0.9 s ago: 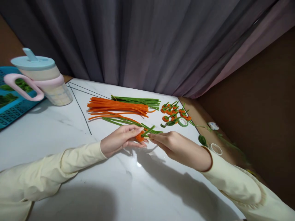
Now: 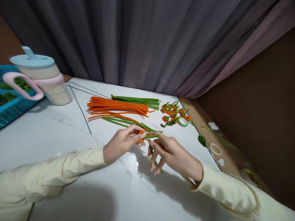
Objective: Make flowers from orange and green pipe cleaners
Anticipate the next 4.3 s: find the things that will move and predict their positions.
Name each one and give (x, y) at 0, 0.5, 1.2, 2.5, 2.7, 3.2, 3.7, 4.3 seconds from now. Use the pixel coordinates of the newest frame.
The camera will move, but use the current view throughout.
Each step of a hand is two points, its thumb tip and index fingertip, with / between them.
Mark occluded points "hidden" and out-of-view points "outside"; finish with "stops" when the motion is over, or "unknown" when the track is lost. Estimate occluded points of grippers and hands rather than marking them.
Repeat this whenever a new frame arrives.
orange pipe cleaner flower with green stem: (142, 137) (141, 139) (140, 138) (141, 143) (142, 142) (143, 139) (141, 138) (139, 133)
wooden stick: (170, 161) (167, 160) (163, 159) hidden hidden (165, 157) (167, 158) (160, 162)
left hand: (146, 135)/(145, 134) (147, 133)/(145, 136) (146, 131)/(145, 136) (145, 137)/(145, 141) (145, 137)/(146, 138) (144, 136)/(148, 135) (144, 143)/(147, 134) (141, 131)/(142, 129)
right hand: (149, 142)/(144, 142) (148, 146)/(144, 149) (145, 143)/(143, 149) (145, 147)/(143, 151) (145, 146)/(145, 152) (145, 146)/(143, 150) (146, 144)/(144, 150) (145, 144)/(144, 145)

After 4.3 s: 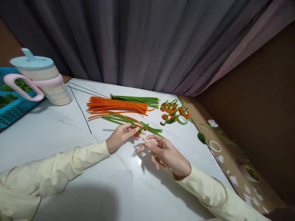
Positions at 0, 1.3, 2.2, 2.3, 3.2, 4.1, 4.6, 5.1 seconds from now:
orange pipe cleaner flower with green stem: (139, 131) (147, 143) (148, 148) (149, 146) (147, 145) (148, 153) (147, 152) (146, 151)
wooden stick: (160, 158) (170, 137) stops
left hand: (141, 129)/(142, 127) (148, 147)/(144, 141) (148, 149)/(147, 146) (148, 146)/(147, 145) (147, 148)/(145, 146) (146, 152)/(148, 152) (149, 150)/(146, 149) (148, 148)/(146, 147)
right hand: (145, 141)/(144, 143) (154, 148)/(150, 147) (156, 149)/(150, 153) (156, 148)/(152, 151) (150, 147)/(152, 150) (152, 156)/(154, 156) (153, 152)/(152, 154) (157, 155)/(148, 154)

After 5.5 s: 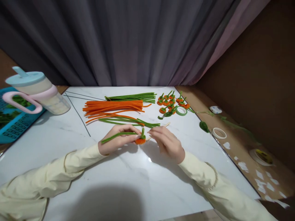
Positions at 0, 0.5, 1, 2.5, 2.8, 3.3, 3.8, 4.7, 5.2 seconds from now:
orange pipe cleaner flower with green stem: (141, 139) (143, 141) (145, 144) (139, 135) (139, 136) (139, 134) (138, 133) (136, 131) (136, 133)
wooden stick: (158, 132) (158, 132) (158, 132) (158, 132) (158, 132) (156, 133) (163, 121) (154, 156) (154, 158)
left hand: (140, 137)/(140, 136) (139, 146)/(147, 142) (141, 147)/(143, 143) (141, 135)/(139, 131) (139, 133)/(137, 132) (138, 132)/(142, 127) (137, 132)/(139, 128) (135, 136)/(139, 127) (135, 137)/(139, 130)
right hand: (156, 138)/(147, 137) (149, 138)/(149, 143) (148, 138)/(150, 145) (144, 143)/(148, 138) (143, 145)/(147, 139) (155, 126)/(155, 130) (163, 124)/(162, 113) (144, 142)/(141, 130) (140, 140)/(138, 132)

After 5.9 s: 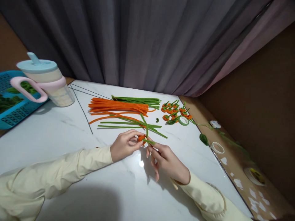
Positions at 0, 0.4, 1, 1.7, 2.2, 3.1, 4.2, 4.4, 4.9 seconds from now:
orange pipe cleaner flower with green stem: (143, 139) (143, 142) (143, 140) (143, 140) (143, 137) (140, 132) (140, 132) (137, 130) (140, 137)
wooden stick: (163, 166) (164, 160) (163, 157) (163, 155) (162, 153) (161, 151) (166, 159) (164, 159) (160, 138)
left hand: (143, 143)/(145, 137) (145, 143)/(144, 139) (141, 129)/(144, 137) (147, 142)/(147, 138) (145, 140)/(149, 137) (141, 130)/(143, 132) (142, 131)/(143, 135) (139, 127)/(141, 129) (140, 134)/(143, 138)
right hand: (147, 148)/(143, 153) (149, 148)/(144, 151) (152, 148)/(141, 145) (150, 146)/(151, 154) (149, 141)/(144, 148) (147, 134)/(140, 135) (148, 139)/(147, 127) (153, 140)/(152, 129) (150, 140)/(150, 138)

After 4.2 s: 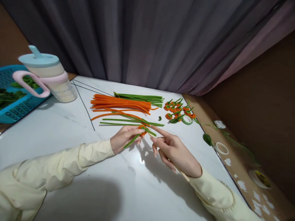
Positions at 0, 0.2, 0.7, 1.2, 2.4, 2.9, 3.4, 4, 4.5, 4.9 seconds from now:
orange pipe cleaner flower with green stem: (142, 130) (140, 128) (142, 135) (144, 139) (147, 140) (147, 140) (147, 139) (149, 136) (148, 134) (149, 140)
wooden stick: (170, 158) (167, 159) (163, 137) hidden (171, 138) hidden hidden hidden hidden hidden
left hand: (145, 129)/(145, 134) (141, 125)/(143, 128) (143, 133)/(145, 136) (146, 137)/(146, 142) (146, 141)/(146, 146) (151, 141)/(149, 148) (149, 144)/(152, 148) (148, 134)/(144, 138) (144, 134)/(143, 139) (145, 141)/(148, 146)
right hand: (151, 137)/(149, 126) (156, 139)/(154, 128) (152, 139)/(152, 136) (148, 136)/(149, 136) (159, 145)/(150, 142) (162, 141)/(154, 144) (153, 142)/(157, 146) (159, 140)/(154, 147) (155, 136)/(151, 142) (152, 141)/(153, 146)

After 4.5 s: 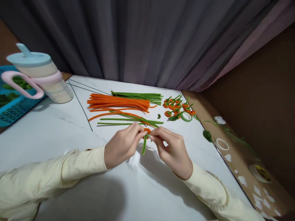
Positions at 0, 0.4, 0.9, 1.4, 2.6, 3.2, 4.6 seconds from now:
orange pipe cleaner flower with green stem: (147, 133) (148, 139) (148, 135) (146, 139) (146, 132) (142, 127) (139, 120)
wooden stick: hidden hidden hidden hidden (162, 131) (174, 124) (177, 157)
left hand: (143, 133)/(142, 138) (144, 140)/(147, 145) (152, 133)/(149, 140) (151, 130)/(146, 141) (145, 131)/(146, 127) (144, 129)/(140, 123) (137, 130)/(144, 127)
right hand: (154, 135)/(150, 142) (151, 140)/(152, 145) (152, 137)/(152, 144) (158, 141)/(149, 137) (164, 133)/(158, 127) (169, 124)/(171, 119) (150, 131)/(140, 119)

